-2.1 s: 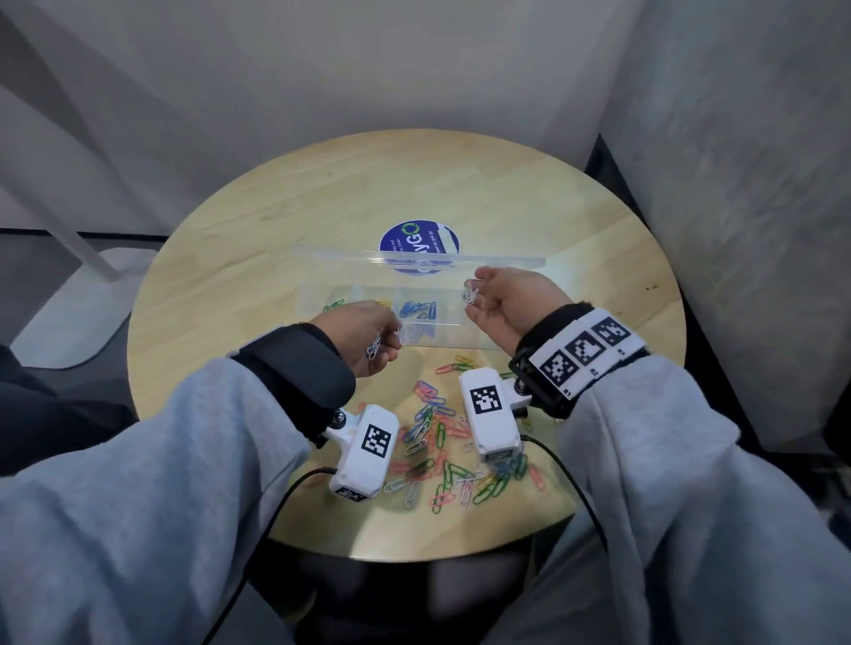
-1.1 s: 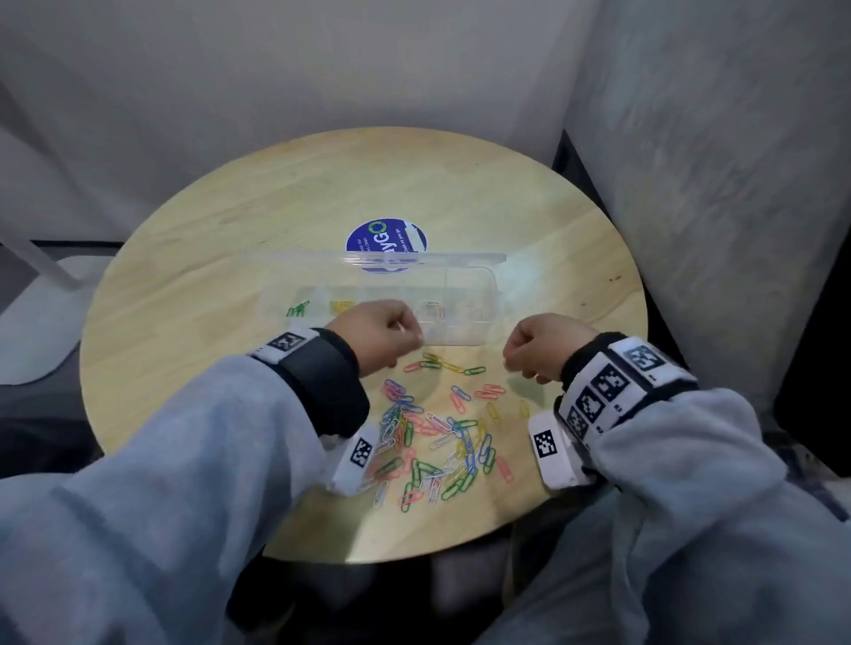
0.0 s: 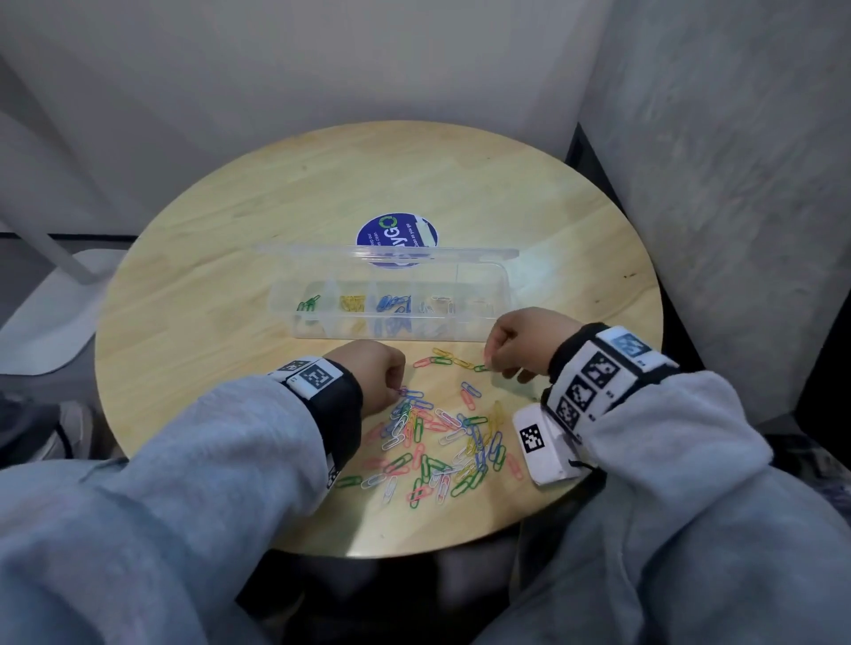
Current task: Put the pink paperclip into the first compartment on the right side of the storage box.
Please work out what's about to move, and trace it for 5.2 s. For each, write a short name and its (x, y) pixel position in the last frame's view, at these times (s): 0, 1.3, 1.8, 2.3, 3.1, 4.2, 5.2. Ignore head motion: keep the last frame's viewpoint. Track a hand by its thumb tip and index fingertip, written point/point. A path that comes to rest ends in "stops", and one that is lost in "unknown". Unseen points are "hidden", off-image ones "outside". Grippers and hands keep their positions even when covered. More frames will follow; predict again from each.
bunch of pink paperclips: hidden hidden hidden (372, 351) hidden hidden (352, 375)
left hand: (395, 388)/(392, 389) (389, 380)/(399, 371) (387, 385)/(384, 388) (377, 342)/(377, 338) (384, 378)/(380, 377) (389, 432)/(384, 417) (362, 369)/(362, 361)
right hand: (490, 361)/(490, 360) (465, 403)/(466, 379) unknown

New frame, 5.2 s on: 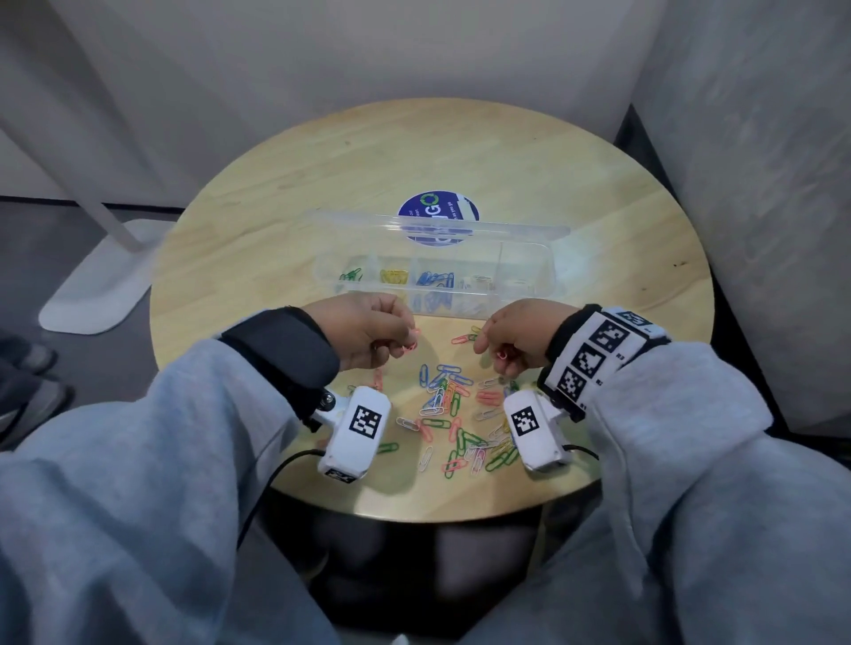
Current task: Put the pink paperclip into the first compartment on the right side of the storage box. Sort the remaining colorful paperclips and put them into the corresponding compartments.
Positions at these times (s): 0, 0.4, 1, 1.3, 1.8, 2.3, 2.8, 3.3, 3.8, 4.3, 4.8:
bunch of pink paperclips: (395, 344) (390, 340) (406, 339) (428, 304) (507, 265) hidden hidden hidden hidden hidden hidden
bunch of pink paperclips: (503, 355) (509, 334) (519, 302) (524, 285) (520, 287) hidden hidden hidden hidden hidden hidden
left hand: (404, 339)/(407, 330) (392, 323)/(413, 328) (429, 321)/(442, 328) (430, 266)/(451, 284) (516, 230)/(526, 248) (501, 274)/(516, 265) (470, 346)/(486, 324) (467, 346)/(479, 338) (454, 361)/(468, 342) (467, 344)/(476, 340) (457, 350)/(471, 346)
right hand: (496, 346)/(487, 353) (486, 390)/(499, 377) (483, 394)/(494, 397) (518, 293)/(533, 299) (546, 273)/(531, 253) (550, 300)/(550, 302) (536, 349)/(526, 348) (535, 372)/(529, 372) (536, 352)/(530, 361) (525, 376)/(528, 383) (526, 392)/(528, 391)

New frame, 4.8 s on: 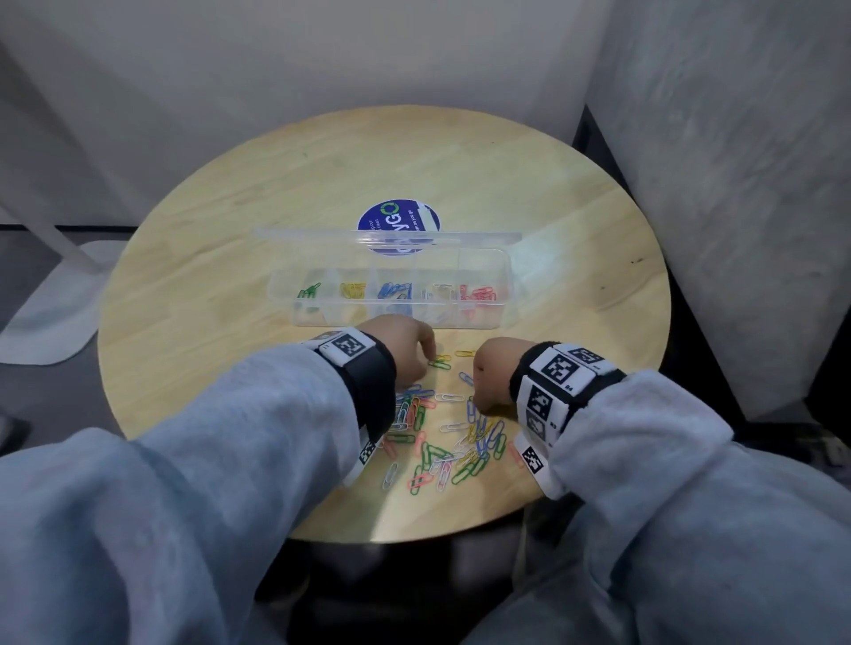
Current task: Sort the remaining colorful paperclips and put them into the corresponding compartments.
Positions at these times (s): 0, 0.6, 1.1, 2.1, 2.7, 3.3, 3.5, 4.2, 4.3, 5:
left hand: (420, 362)/(434, 356) (429, 365)/(443, 360) (421, 375)/(430, 380) (442, 453)/(436, 428) (422, 417)/(419, 410) (431, 381)/(416, 375) (426, 368)/(407, 367) (416, 394)/(413, 388) (415, 402)/(416, 394) (405, 402)/(406, 391)
right hand: (490, 400)/(492, 399) (521, 352)/(509, 360) (491, 396)/(517, 389) (487, 432)/(508, 422) (486, 415)/(488, 415) (490, 383)/(497, 383) (494, 356)/(483, 357) (473, 435)/(485, 422) (471, 458)/(488, 436) (467, 451)/(483, 431)

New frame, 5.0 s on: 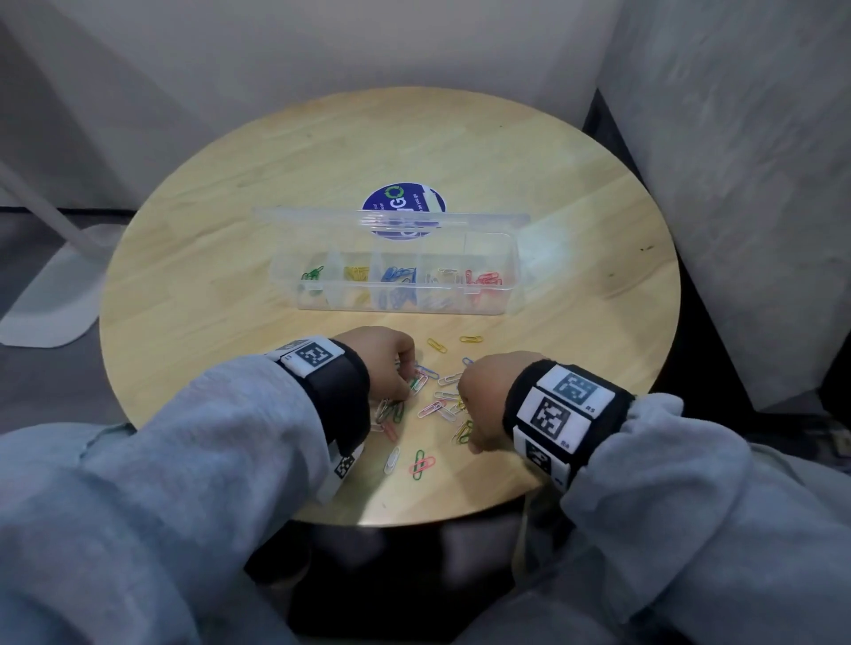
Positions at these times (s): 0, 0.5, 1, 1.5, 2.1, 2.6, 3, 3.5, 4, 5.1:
bunch of green paperclips: hidden hidden (508, 299) (478, 305) (371, 275) hidden hidden hidden hidden hidden
left hand: (408, 387)/(409, 376) (399, 388)/(400, 376) (415, 377)/(412, 377) (394, 355)/(396, 346) (236, 246)/(260, 246) (226, 204)/(275, 224) (205, 262)/(216, 257) (206, 390)/(186, 390) (234, 388)/(225, 389) (240, 382)/(241, 379)
right hand: (470, 436)/(486, 417) (483, 400)/(492, 396) (488, 294)/(504, 285) (481, 298)/(454, 282) (389, 291)/(354, 267) (329, 261)/(314, 233) (375, 295)/(358, 286) (319, 390)/(317, 378) (310, 399)/(309, 399) (275, 401)/(282, 380)

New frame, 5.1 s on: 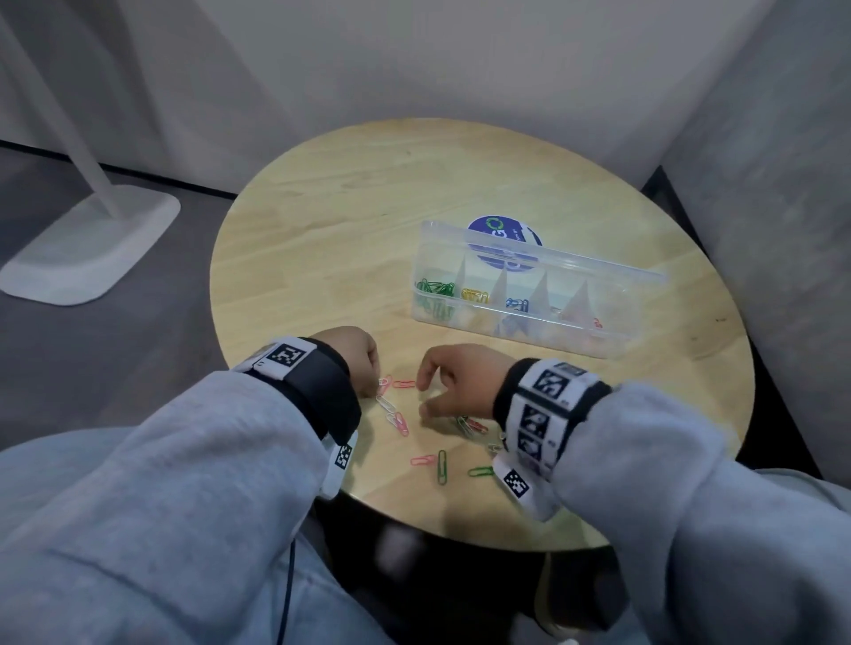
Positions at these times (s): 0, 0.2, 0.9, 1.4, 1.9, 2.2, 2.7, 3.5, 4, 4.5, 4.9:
bunch of white paperclips: hidden hidden hidden (477, 365) (498, 365) (511, 365) (531, 365) hidden hidden hidden hidden
left hand: (368, 385)/(375, 383) (369, 386)/(371, 389) (367, 341)/(379, 344) (395, 363)/(391, 368) (410, 394)/(425, 394) (412, 407)/(416, 405) (439, 378)/(433, 376) (585, 280)/(592, 280) (611, 319)/(621, 313) (597, 418)/(581, 403) (570, 418)/(563, 415)
right hand: (419, 410)/(422, 391) (392, 429)/(385, 392) (414, 402)/(420, 405) (478, 359)/(484, 361) (468, 420)/(478, 414) (469, 415)/(467, 419) (530, 371)/(534, 368) (644, 357)/(635, 348) (633, 409)/(620, 405) (617, 433)/(616, 420) (615, 429)/(621, 427)

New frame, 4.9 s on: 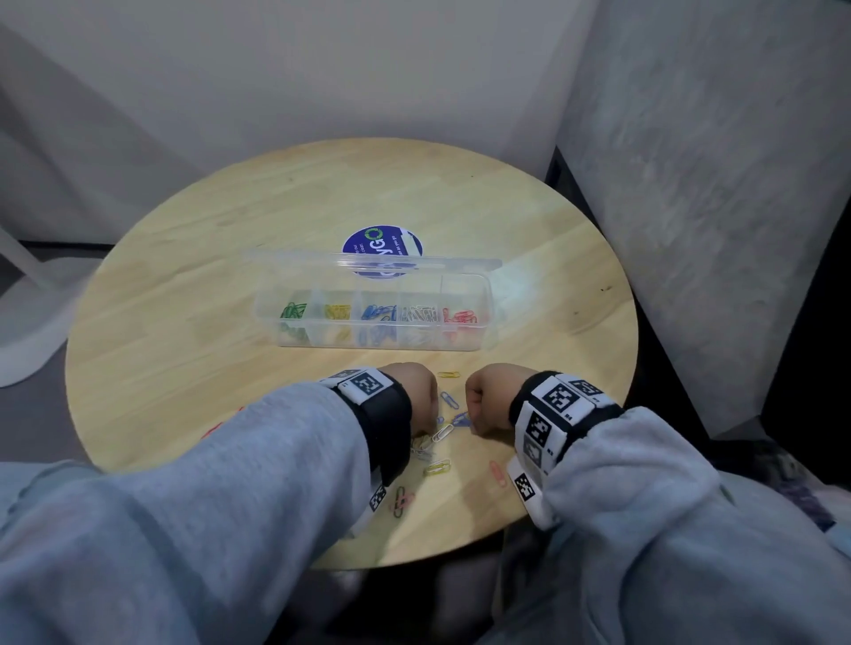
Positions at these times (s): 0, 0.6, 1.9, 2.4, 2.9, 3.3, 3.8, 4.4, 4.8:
bunch of blue paperclips: hidden hidden hidden hidden hidden (356, 378) (344, 367) (315, 340) (342, 305)
bunch of blue paperclips: hidden hidden hidden hidden hidden hidden (432, 383) (410, 319) hidden
left hand: (431, 418)/(430, 416) (415, 370)/(405, 359) (391, 400)/(386, 391) (381, 407)/(386, 402) (386, 416)/(385, 414) (369, 369)/(372, 374) (359, 359)/(355, 351) (316, 331)/(341, 312) (329, 319)/(355, 278)
right hand: (479, 422)/(478, 420) (481, 378)/(472, 388) (452, 397)/(441, 395) (441, 412)/(456, 408) (449, 422)/(454, 420) (444, 416)/(442, 418) (437, 387)/(419, 391) (420, 326)/(403, 312) (388, 300)/(381, 279)

